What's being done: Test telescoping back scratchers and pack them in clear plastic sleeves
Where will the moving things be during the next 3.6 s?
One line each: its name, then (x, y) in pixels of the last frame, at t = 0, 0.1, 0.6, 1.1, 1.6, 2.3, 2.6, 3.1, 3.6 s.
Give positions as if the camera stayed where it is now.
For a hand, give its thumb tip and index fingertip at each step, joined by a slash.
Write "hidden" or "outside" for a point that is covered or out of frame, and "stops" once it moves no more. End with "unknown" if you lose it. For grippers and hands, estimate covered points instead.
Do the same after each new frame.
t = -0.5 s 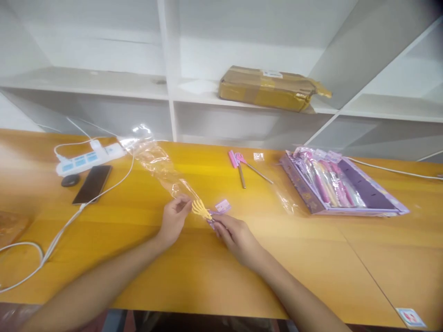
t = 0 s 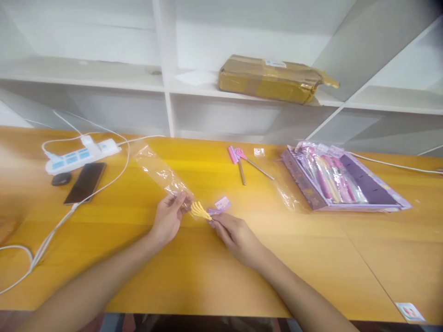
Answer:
yellow telescoping back scratcher: (215, 222) (216, 222) (219, 221) (210, 209) (198, 203) (187, 199) (188, 197) (188, 200) (193, 198)
clear plastic sleeve: (165, 177) (165, 176) (164, 178) (164, 176) (171, 186) (176, 189) (179, 189) (183, 191) (187, 189)
left hand: (185, 192)/(185, 198) (187, 194)/(186, 199) (195, 201)/(193, 203) (192, 197)/(190, 198) (199, 205)/(198, 206) (199, 204)/(201, 207) (196, 201)/(199, 204) (203, 209)/(205, 212) (210, 218)/(211, 216)
right hand: (216, 223)/(206, 223) (216, 223)/(205, 222) (217, 219)/(215, 205) (217, 216)/(216, 208) (215, 216)/(215, 226) (212, 224)/(221, 225) (215, 220)/(219, 221) (214, 227)/(216, 213) (212, 229)/(214, 211)

